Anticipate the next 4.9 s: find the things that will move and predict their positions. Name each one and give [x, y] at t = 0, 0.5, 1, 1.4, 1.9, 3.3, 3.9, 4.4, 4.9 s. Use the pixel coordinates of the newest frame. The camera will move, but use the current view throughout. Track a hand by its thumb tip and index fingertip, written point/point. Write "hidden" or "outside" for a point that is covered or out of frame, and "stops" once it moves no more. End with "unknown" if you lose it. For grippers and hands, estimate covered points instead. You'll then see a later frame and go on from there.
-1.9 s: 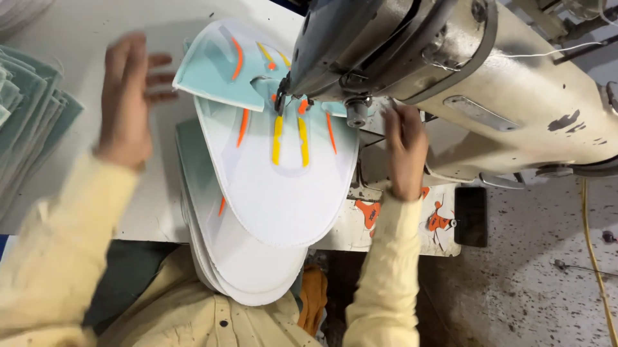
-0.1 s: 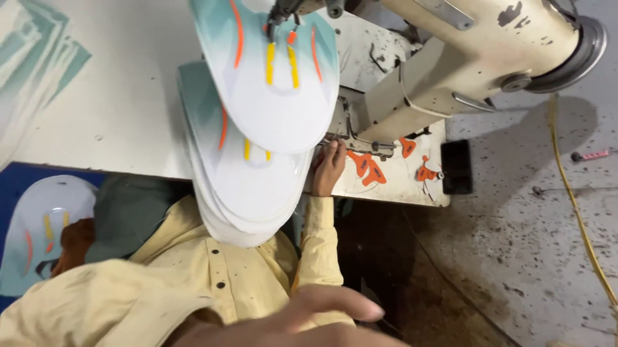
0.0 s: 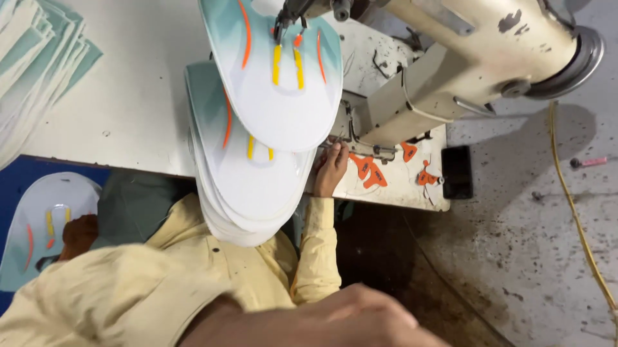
teal and white shoe upper: [286, 69] [286, 69] [286, 69] [286, 69] [273, 68] [275, 26] [289, 21] [281, 12] [281, 3]
red thread snips: hidden hidden hidden hidden hidden [342, 72] [338, 102] hidden hidden
left hand: [335, 339]/[393, 317] outside [344, 284]/[318, 289] [226, 222]/[224, 237] [230, 92]/[224, 67] [244, 29]/[241, 18] [253, 81]/[258, 71] [251, 71]/[257, 67] [254, 87]/[258, 75]
right hand: [339, 142]/[330, 138] [335, 141]/[327, 139] [338, 143]/[331, 138] [350, 168]/[338, 172] [349, 82]/[348, 67] [322, 56]/[324, 51] [313, 87]/[323, 80] [344, 106]/[343, 97] [295, 118]/[309, 97]

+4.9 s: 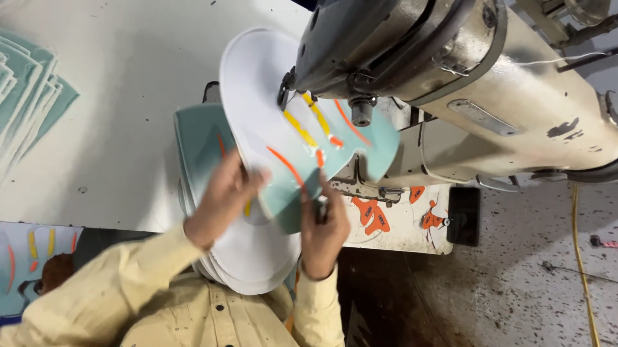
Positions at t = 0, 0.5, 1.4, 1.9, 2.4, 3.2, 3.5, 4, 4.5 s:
teal and white shoe upper: [301, 127] [290, 150] [285, 120] [283, 117] [283, 117] [283, 117] [283, 117] [294, 49] [303, 30]
teal and white shoe upper: [253, 231] [253, 231] [253, 231] [253, 231] [271, 193] [282, 164] [290, 152] [301, 145] [301, 145]
red thread snips: hidden hidden [380, 160] [367, 183] [353, 207] [361, 173] hidden hidden hidden
left hand: [260, 170]/[265, 147] [215, 167]/[207, 141] [187, 104]/[184, 85] [221, 246]/[189, 201] [223, 201]/[227, 150] [242, 151]/[232, 116] [225, 132]/[221, 101] [242, 30]/[246, 4] [250, 3]/outside
right hand: [304, 194]/[321, 174] [362, 178]/[367, 172] [363, 155]/[356, 149] [307, 235]/[320, 218] [338, 204]/[340, 183] [340, 162]/[347, 149] [371, 156]/[362, 148] [336, 94]/[338, 76] [336, 75]/[333, 53]

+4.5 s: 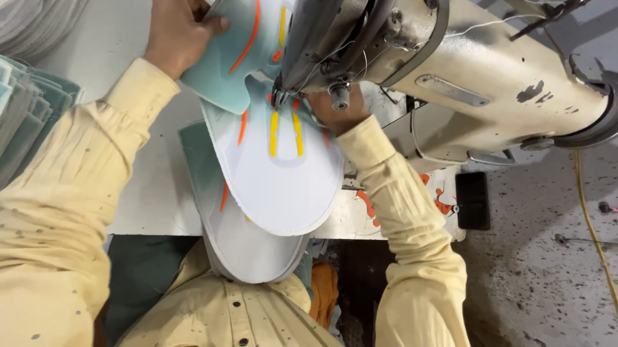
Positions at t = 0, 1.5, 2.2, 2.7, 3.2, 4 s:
teal and white shoe upper: [284, 145] [275, 137] [282, 113] [290, 118] [290, 117] [254, 220]
red thread snips: hidden [350, 150] [350, 134] [338, 171] hidden hidden
sewing machine handwheel: [594, 127] [594, 127] [594, 127] [594, 127] [608, 127] [616, 134]
left hand: [227, 25]/[214, 17] [243, 184]/[238, 155] [245, 139]/[243, 122] [222, 155]/[229, 139] [252, 88]/[255, 81] [217, 237]/[211, 211]
right hand: [309, 79]/[302, 59] [321, 145]/[326, 132] [326, 128]/[329, 116] [319, 162]/[328, 144] outside outside

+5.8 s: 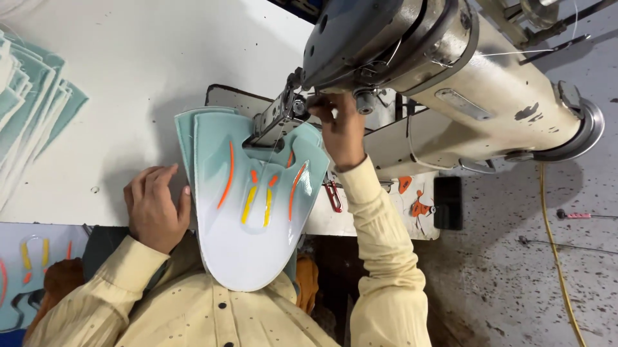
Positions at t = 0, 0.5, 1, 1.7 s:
left hand: [185, 188]/[173, 166] [186, 191]/[176, 169] [186, 188]/[177, 167] [192, 186]/[185, 165]
right hand: [318, 108]/[323, 91] [347, 105]/[344, 103] [317, 100]/[315, 105] [343, 95]/[344, 89]

